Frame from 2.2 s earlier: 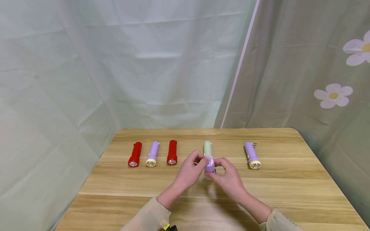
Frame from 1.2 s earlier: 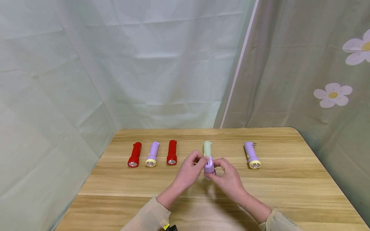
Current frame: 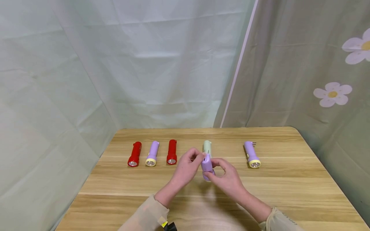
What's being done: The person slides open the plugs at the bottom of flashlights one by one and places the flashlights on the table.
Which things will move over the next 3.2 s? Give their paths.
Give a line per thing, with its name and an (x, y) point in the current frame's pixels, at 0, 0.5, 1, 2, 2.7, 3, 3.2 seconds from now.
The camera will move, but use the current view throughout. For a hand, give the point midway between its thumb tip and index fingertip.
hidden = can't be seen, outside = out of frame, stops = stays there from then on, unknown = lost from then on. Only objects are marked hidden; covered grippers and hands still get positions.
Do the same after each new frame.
purple flashlight with yellow rim: (207, 167) (212, 165) (221, 158) (229, 155) stops
left hand: (198, 157) (200, 155) (202, 163) (205, 178) stops
right hand: (200, 168) (204, 165) (214, 157) (223, 154) stops

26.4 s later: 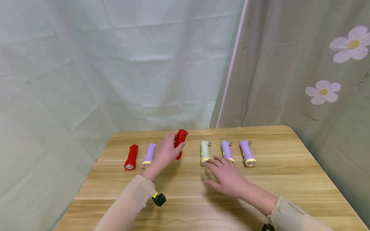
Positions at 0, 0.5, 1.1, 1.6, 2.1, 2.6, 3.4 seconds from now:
red flashlight: (180, 144) (184, 158) (182, 165) (185, 164) (191, 164) (196, 163) (197, 164)
left hand: (176, 140) (180, 154) (180, 159) (180, 156) (186, 162) (191, 165) (193, 166)
right hand: (198, 173) (201, 171) (201, 174) (203, 174) (206, 167) (203, 160) (194, 162)

